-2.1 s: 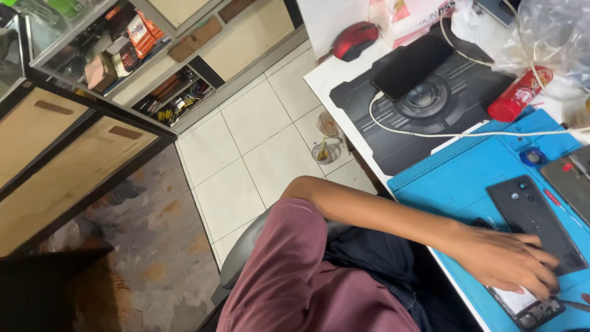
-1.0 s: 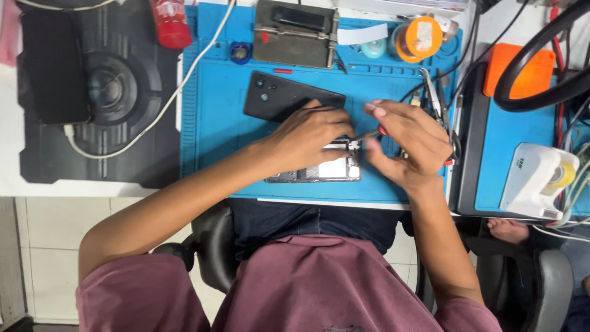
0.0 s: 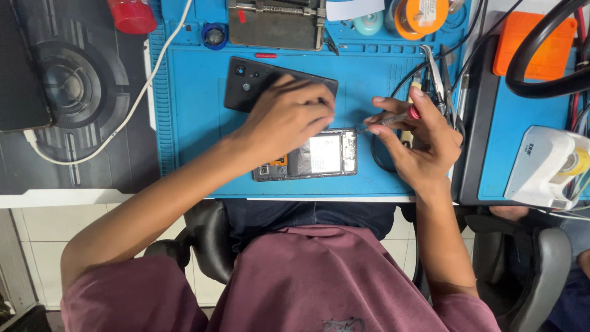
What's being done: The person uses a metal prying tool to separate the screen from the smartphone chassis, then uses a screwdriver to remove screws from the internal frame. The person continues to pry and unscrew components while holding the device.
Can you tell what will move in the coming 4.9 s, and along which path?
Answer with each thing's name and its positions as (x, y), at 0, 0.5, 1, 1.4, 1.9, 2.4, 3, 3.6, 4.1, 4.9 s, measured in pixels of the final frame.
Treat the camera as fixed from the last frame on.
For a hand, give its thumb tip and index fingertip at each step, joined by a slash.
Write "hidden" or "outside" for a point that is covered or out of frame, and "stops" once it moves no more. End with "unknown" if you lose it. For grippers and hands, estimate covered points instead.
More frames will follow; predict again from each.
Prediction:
precision screwdriver with red cap: (393, 119) (381, 126) (375, 135) (371, 138) (378, 129) (395, 124) (383, 134) (374, 141) (360, 147) (364, 146)
left hand: (329, 123)/(325, 120) (292, 108)/(290, 105) (279, 99)/(287, 91) (340, 141)/(343, 127) (344, 146)/(348, 132) (349, 144)/(347, 135) (286, 102)/(284, 100) (284, 106)/(285, 100) (286, 105)/(291, 98) (338, 133)/(339, 126)
right hand: (372, 127)/(410, 85) (366, 133)/(390, 100) (378, 140)/(378, 119) (375, 126)/(382, 110) (365, 129)/(390, 98) (374, 134)/(424, 93) (364, 142)/(400, 105) (362, 146)/(381, 121) (364, 152)/(363, 145) (368, 144)/(374, 128)

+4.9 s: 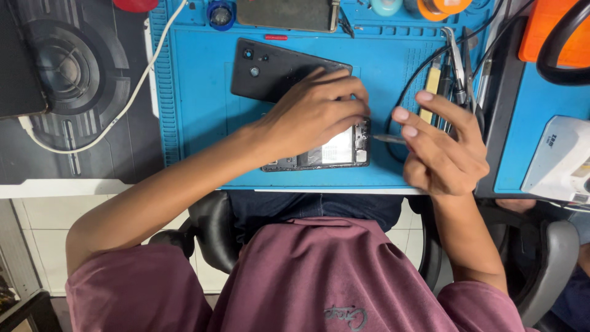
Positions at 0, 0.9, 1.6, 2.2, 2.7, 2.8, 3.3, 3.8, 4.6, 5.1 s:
precision screwdriver with red cap: (393, 139) (397, 136) (412, 131) (388, 135) (387, 145) (379, 148) (378, 144) (377, 147) (377, 145) (364, 152)
left hand: (360, 124)/(362, 117) (356, 141)/(365, 130) (341, 129)/(342, 123) (290, 95)/(288, 90) (294, 85)/(299, 68) (302, 89)/(307, 75) (350, 134)/(349, 123) (351, 131)/(352, 122) (350, 136)/(352, 129) (351, 138)/(353, 129)
right hand: (397, 137)/(405, 120) (408, 125)/(415, 109) (400, 133)/(436, 104) (375, 140)/(396, 117) (388, 152)/(387, 143) (373, 169)/(378, 148) (383, 142)/(388, 125) (386, 143)/(389, 130) (384, 140)/(383, 132) (359, 161)/(377, 144)

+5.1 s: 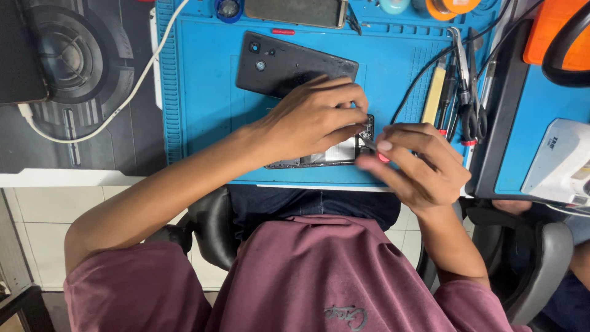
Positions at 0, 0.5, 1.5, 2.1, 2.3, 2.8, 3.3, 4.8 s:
precision screwdriver with red cap: (372, 148) (383, 143) (382, 137) (389, 138) (386, 137) (382, 135) (388, 132) (446, 122)
left hand: (357, 135)/(360, 126) (359, 130)/(360, 124) (354, 128)/(357, 120) (359, 133)/(363, 126) (357, 134)/(361, 129) (355, 136)/(361, 130) (351, 139)/(359, 130) (376, 133)/(375, 124)
right hand: (366, 157)/(386, 140) (383, 142)/(396, 131) (393, 133)/(394, 130) (391, 147)/(400, 133) (383, 139)/(395, 131) (385, 133)/(392, 127) (391, 127)/(400, 116) (463, 129)/(509, 105)

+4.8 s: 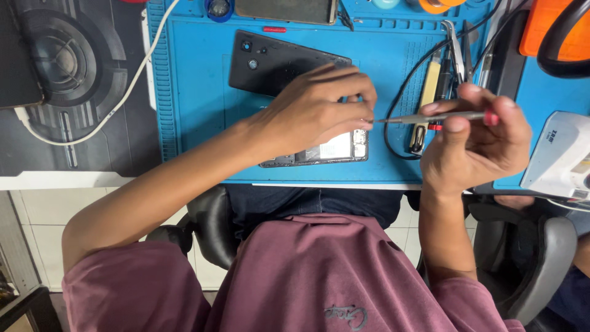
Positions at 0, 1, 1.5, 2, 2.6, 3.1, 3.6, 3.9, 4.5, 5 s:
precision screwdriver with red cap: (437, 117) (441, 116) (422, 128) (406, 131) (375, 156) (370, 151) (373, 150) (379, 145) (424, 132) (403, 135)
left hand: (365, 129)/(364, 120) (363, 133)/(359, 124) (331, 114)/(323, 108) (275, 78)/(264, 76) (278, 72)/(276, 70) (320, 113)/(316, 108) (344, 143)/(343, 132) (341, 156)/(348, 139) (350, 132)/(344, 129) (301, 90)/(298, 85)
right hand: (454, 123)/(501, 98) (470, 114)/(514, 95) (442, 123)/(477, 99) (414, 129)/(436, 111) (372, 154)/(373, 151) (377, 144)/(386, 133) (379, 147)/(391, 133) (378, 142)/(397, 126) (421, 135)/(468, 110) (394, 134)/(426, 110)

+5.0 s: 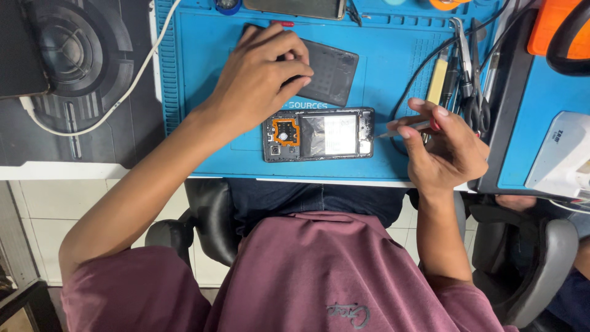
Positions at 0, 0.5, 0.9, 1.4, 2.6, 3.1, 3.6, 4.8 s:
precision screwdriver with red cap: (410, 128) (392, 143) (392, 146) (394, 144) (417, 134) (432, 142) (417, 148) (394, 165)
left hand: (308, 83)/(306, 78) (295, 73)/(299, 69) (332, 109)/(338, 107) (358, 157)/(361, 141) (366, 156)/(362, 143) (367, 143)/(364, 135) (366, 129)/(367, 115) (329, 93)/(327, 93)
right hand: (401, 127)/(435, 103) (386, 144)/(407, 136) (388, 151)/(402, 135) (412, 140)/(418, 127) (406, 136)/(448, 115) (421, 142)/(474, 123) (408, 145)/(450, 124) (403, 170)/(403, 159)

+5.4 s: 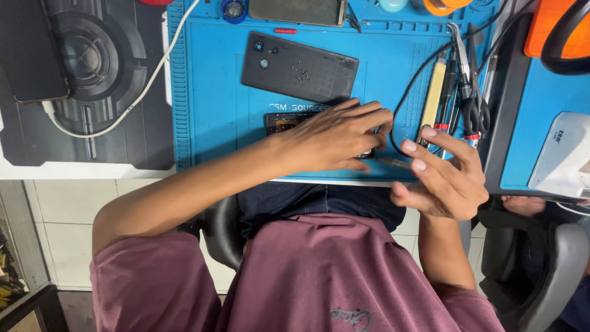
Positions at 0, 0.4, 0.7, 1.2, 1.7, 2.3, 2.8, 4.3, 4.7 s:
precision screwdriver with red cap: (400, 164) (403, 159) (405, 154) (423, 154) (413, 154) (407, 161) (387, 176) (391, 171) (390, 166)
left hand: (364, 176)/(370, 153) (364, 174)/(371, 154) (363, 172)/(367, 153) (365, 158)/(358, 148) (333, 110)/(329, 108) (309, 80)/(307, 73) (308, 73)/(313, 62) (359, 179)/(364, 159) (359, 174)/(366, 154)
right hand: (398, 169)/(419, 155) (413, 161)/(429, 148) (407, 157)/(431, 139) (420, 155)/(462, 141) (411, 151)/(440, 128) (400, 157)/(424, 139) (372, 182)/(373, 178) (392, 172)/(402, 154) (401, 162)/(410, 147)

